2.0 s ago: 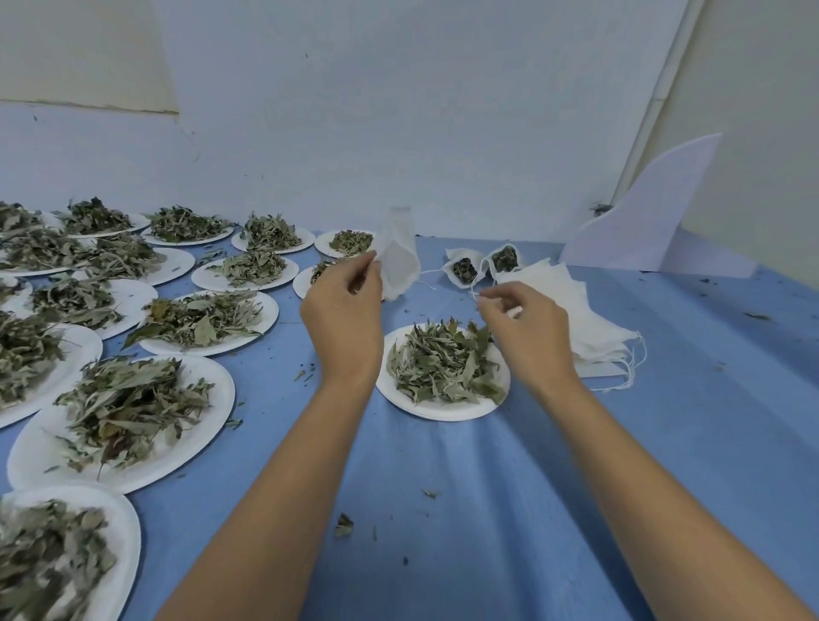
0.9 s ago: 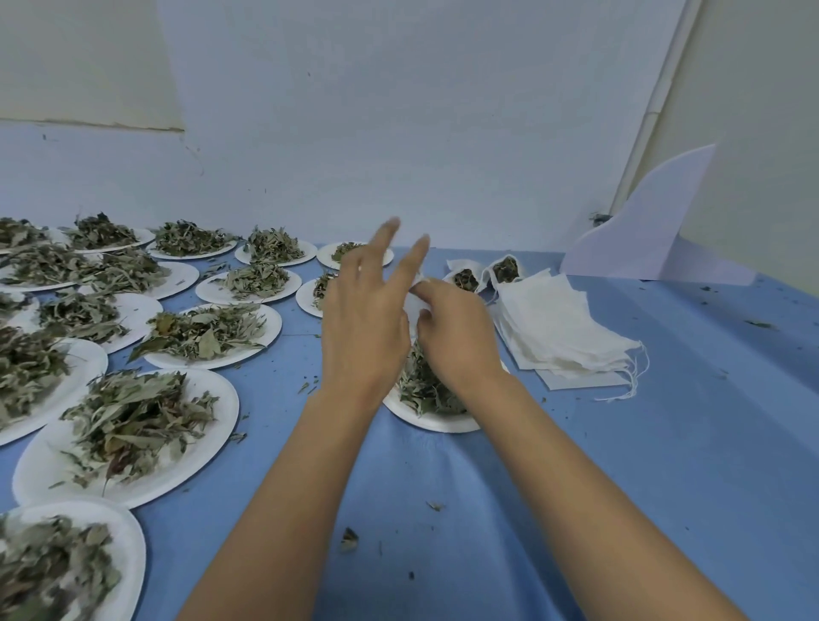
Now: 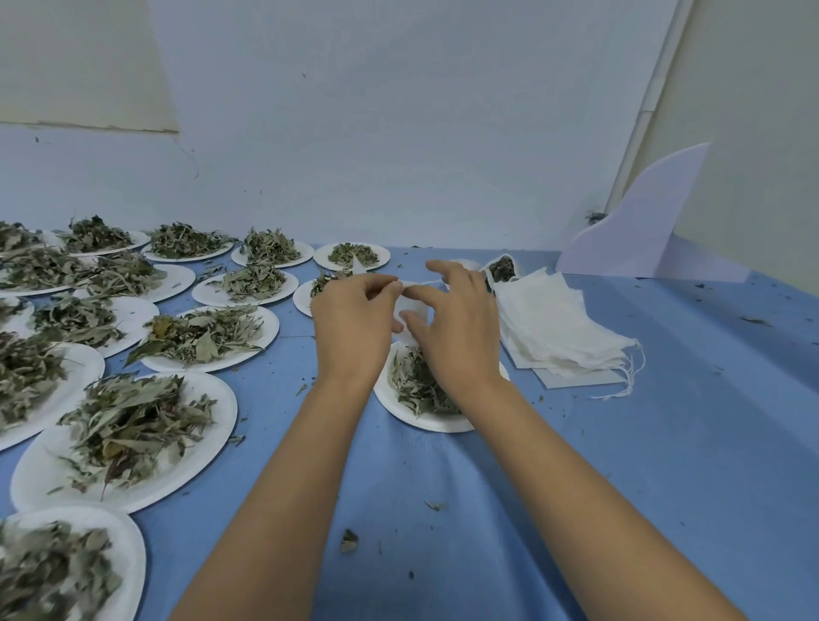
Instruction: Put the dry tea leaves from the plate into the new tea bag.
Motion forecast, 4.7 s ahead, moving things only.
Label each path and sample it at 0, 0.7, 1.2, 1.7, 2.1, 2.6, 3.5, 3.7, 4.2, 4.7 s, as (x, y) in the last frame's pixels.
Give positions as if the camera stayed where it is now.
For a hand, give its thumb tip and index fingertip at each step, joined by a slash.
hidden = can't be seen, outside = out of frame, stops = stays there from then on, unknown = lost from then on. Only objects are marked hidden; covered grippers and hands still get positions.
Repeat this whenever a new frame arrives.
white drawstring tea bag: (404, 302) (390, 310) (397, 314) (395, 319) (399, 320) (408, 332) (408, 335) (412, 335) (415, 324) (409, 324)
bunch of dry tea leaves: (418, 382) (418, 382) (436, 379) (430, 374) (446, 341) (458, 317) (426, 331) (434, 330) (435, 331) (426, 332)
left hand: (393, 278)/(402, 278) (366, 280)/(372, 271) (380, 288)/(387, 286) (375, 289)/(379, 282) (380, 291)/(382, 284) (394, 305)/(396, 299) (413, 308)/(415, 305) (422, 308)/(423, 306) (443, 325)/(414, 310) (434, 331)/(419, 313)
right hand: (406, 308)/(403, 288) (429, 299)/(430, 277) (435, 386)/(420, 351) (439, 353)/(426, 344) (451, 328)/(451, 315) (467, 304)/(474, 290) (440, 332)/(427, 321) (448, 332)/(433, 324) (427, 344)/(432, 285) (443, 347)/(442, 283)

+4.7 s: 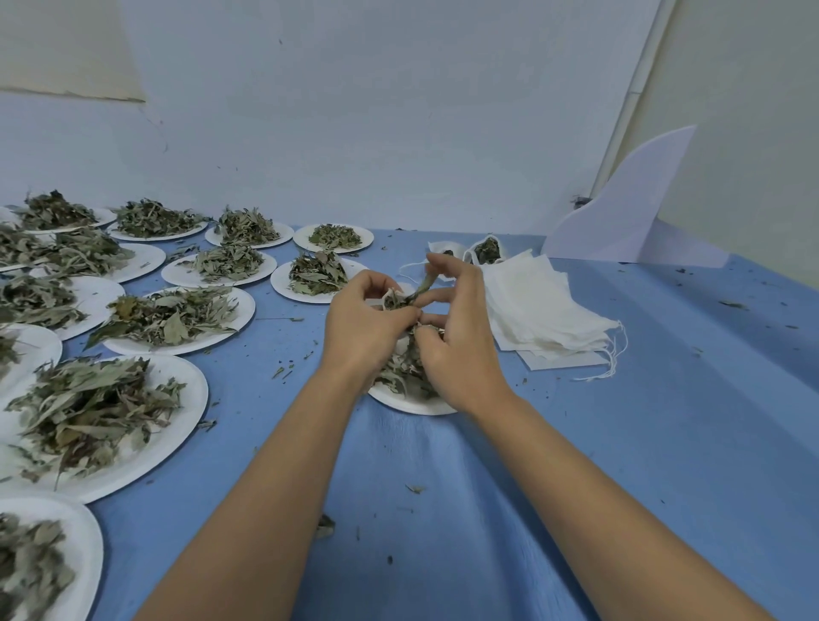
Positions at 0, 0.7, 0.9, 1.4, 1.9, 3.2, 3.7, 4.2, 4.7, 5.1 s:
white drawstring tea bag: (390, 303) (387, 296) (387, 295) (386, 290) (386, 294) (389, 281) (406, 279) (407, 269) (411, 257) (384, 268)
bunch of dry tea leaves: (403, 301) (401, 298) (401, 299) (411, 302) (410, 297) (407, 301) (417, 302) (428, 361) stops
left hand: (417, 311)/(401, 292) (417, 292)/(388, 281) (417, 293)/(388, 281) (408, 294)/(383, 274) (397, 286)/(373, 274) (425, 308)/(412, 294) (425, 319)/(415, 295) (384, 300)/(388, 283) (419, 290)/(411, 282) (376, 308)/(375, 292)
right hand: (426, 327)/(425, 260) (421, 297)/(415, 278) (432, 299)/(417, 243) (450, 287)/(440, 247) (417, 308)/(421, 283) (456, 280)/(447, 272) (435, 298)/(429, 291) (411, 300)/(408, 305) (434, 285)/(431, 284) (402, 302)/(398, 300)

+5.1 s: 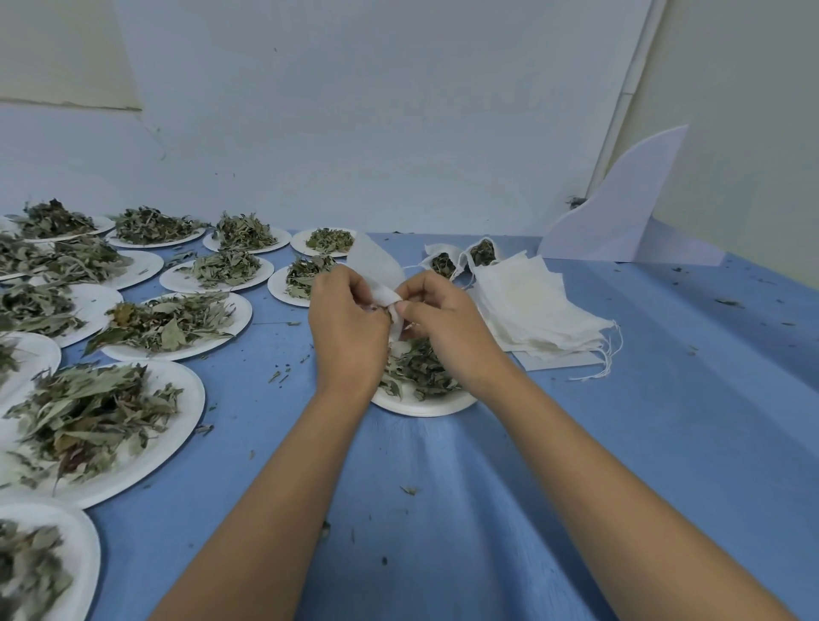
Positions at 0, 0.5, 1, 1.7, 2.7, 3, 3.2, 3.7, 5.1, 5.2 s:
white drawstring tea bag: (377, 271) (406, 286) (402, 290) (377, 276) (381, 275) (383, 268) (379, 271) (370, 285) (399, 294) (392, 293)
bunch of dry tea leaves: (417, 366) (417, 366) (417, 366) (418, 358) (426, 310) (441, 316) (440, 316) (420, 321) (410, 306) (398, 303)
left hand: (371, 311)/(368, 296) (411, 293)/(396, 275) (399, 298)/(394, 282) (354, 263)/(362, 264) (390, 280)/(388, 274) (416, 293)/(422, 288) (427, 309)/(430, 292) (437, 332)/(427, 304) (402, 307)/(389, 300) (387, 303)/(380, 294)
right hand: (396, 305)/(391, 303) (407, 300)/(416, 289) (423, 294)/(434, 286) (448, 381)/(409, 341) (436, 314)/(424, 309) (450, 307)/(439, 308) (445, 307)/(445, 311) (439, 316)/(443, 330) (431, 288)/(418, 287) (417, 295)/(407, 295)

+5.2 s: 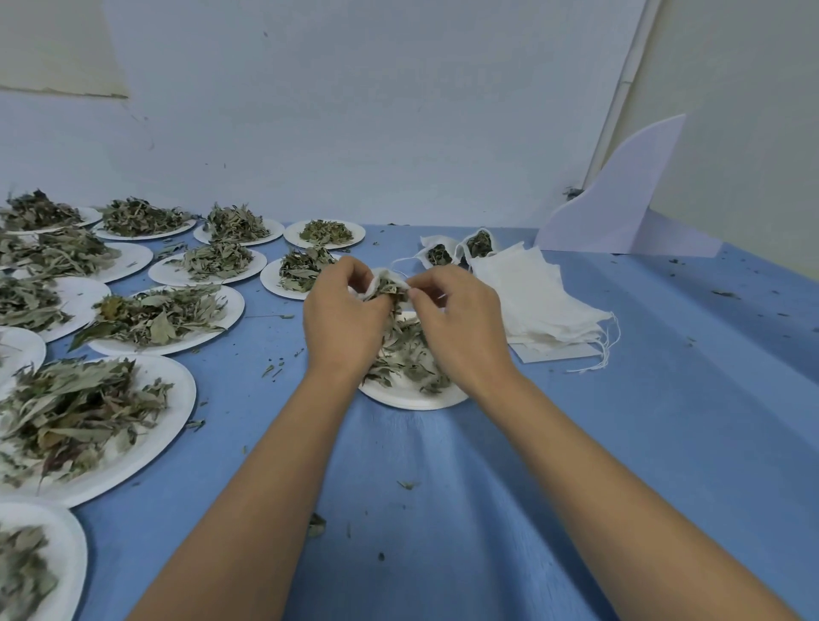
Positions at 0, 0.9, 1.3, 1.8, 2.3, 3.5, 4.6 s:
white drawstring tea bag: (388, 284) (409, 293) (401, 280) (416, 292) (409, 296) (354, 266) (353, 267)
bunch of dry tea leaves: (394, 294) (412, 304) (420, 358) (420, 358) (420, 358) (385, 339) (406, 345)
left hand: (383, 294)/(375, 286) (402, 278)/(399, 294) (398, 299)/(389, 299) (400, 292)/(394, 292) (378, 296)/(386, 289) (320, 245)/(316, 254) (319, 245)/(316, 253)
right hand: (413, 286)/(403, 287) (432, 299)/(429, 298) (413, 288)/(416, 294) (437, 282)/(440, 282) (444, 289)/(439, 283) (367, 348)/(384, 322) (389, 371)/(391, 319)

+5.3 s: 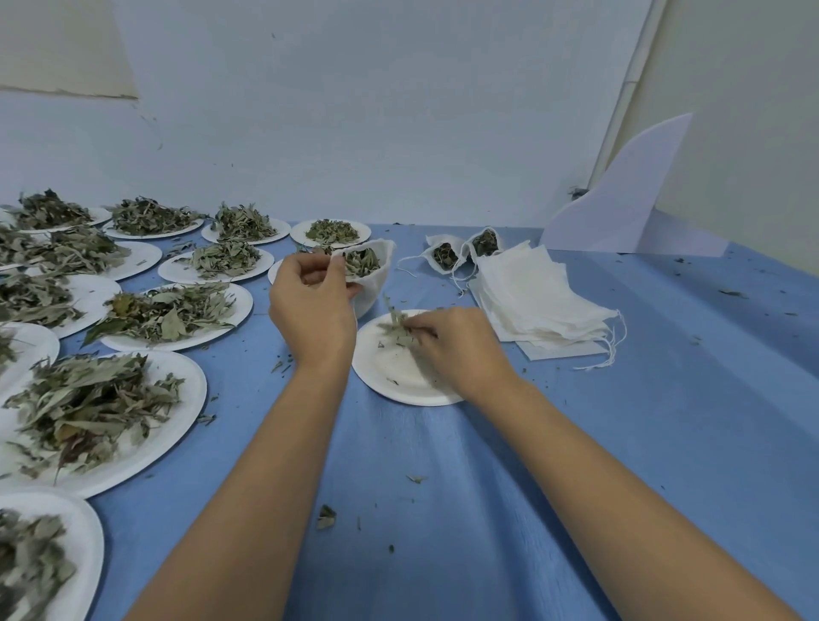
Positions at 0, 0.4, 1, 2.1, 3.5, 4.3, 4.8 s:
white drawstring tea bag: (366, 271) (393, 283) (383, 282) (362, 284) (404, 298) (419, 293) (401, 296)
bunch of dry tea leaves: (403, 333) (451, 307) (441, 310) (432, 310) (402, 308) (424, 297) (425, 366)
left hand: (332, 250)/(331, 258) (370, 268)/(371, 272) (420, 290)/(421, 289) (425, 315)/(411, 307) (377, 308)/(379, 306) (428, 309)/(407, 281) (379, 310)/(380, 292)
right hand: (417, 321)/(401, 317) (441, 311)/(435, 298) (446, 300)/(430, 299) (431, 302)/(420, 300) (421, 304)/(418, 304) (434, 305)/(425, 297) (417, 309)/(417, 315)

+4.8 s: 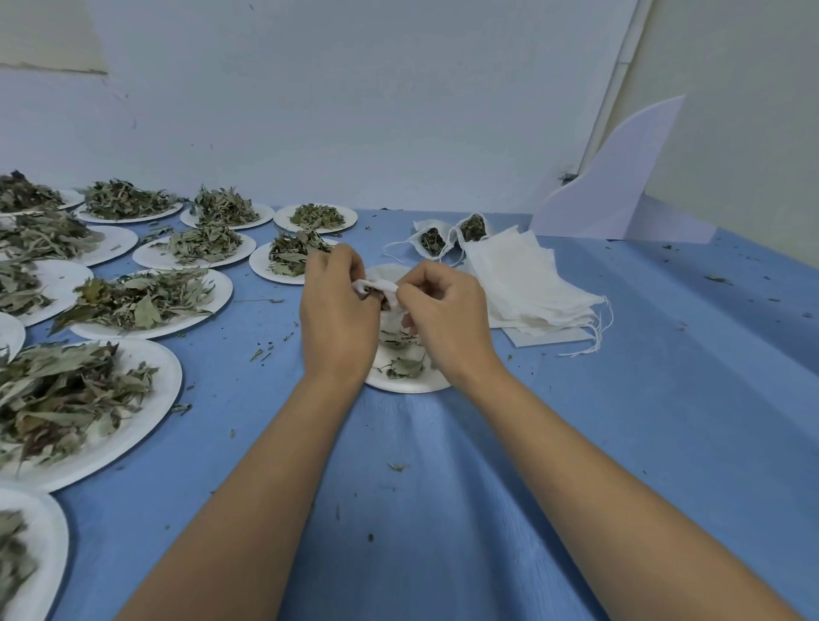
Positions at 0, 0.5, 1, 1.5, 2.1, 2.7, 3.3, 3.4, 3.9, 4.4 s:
white drawstring tea bag: (384, 282) (378, 268) (374, 268) (357, 255) (365, 264) (369, 266) (371, 270) (372, 270) (375, 271) (388, 268)
bunch of dry tea leaves: (403, 352) (403, 352) (383, 349) (369, 345) (392, 345) (381, 349) (376, 352) (374, 353) (379, 346) (391, 274)
left hand: (362, 296)/(362, 278) (369, 265)/(355, 254) (342, 253)/(344, 238) (322, 239)/(329, 234) (334, 246)/(336, 240) (336, 251)/(341, 243) (340, 253)/(344, 244) (341, 254)/(345, 245) (343, 254)/(347, 246) (377, 268)/(386, 260)
right hand: (400, 294)/(400, 300) (399, 324)/(421, 292) (393, 348)/(400, 336) (369, 351)/(362, 341) (390, 320)/(399, 305) (399, 341)/(380, 339) (381, 343)/(382, 344) (370, 348)/(385, 357) (395, 341)/(369, 331) (410, 276)/(405, 255)

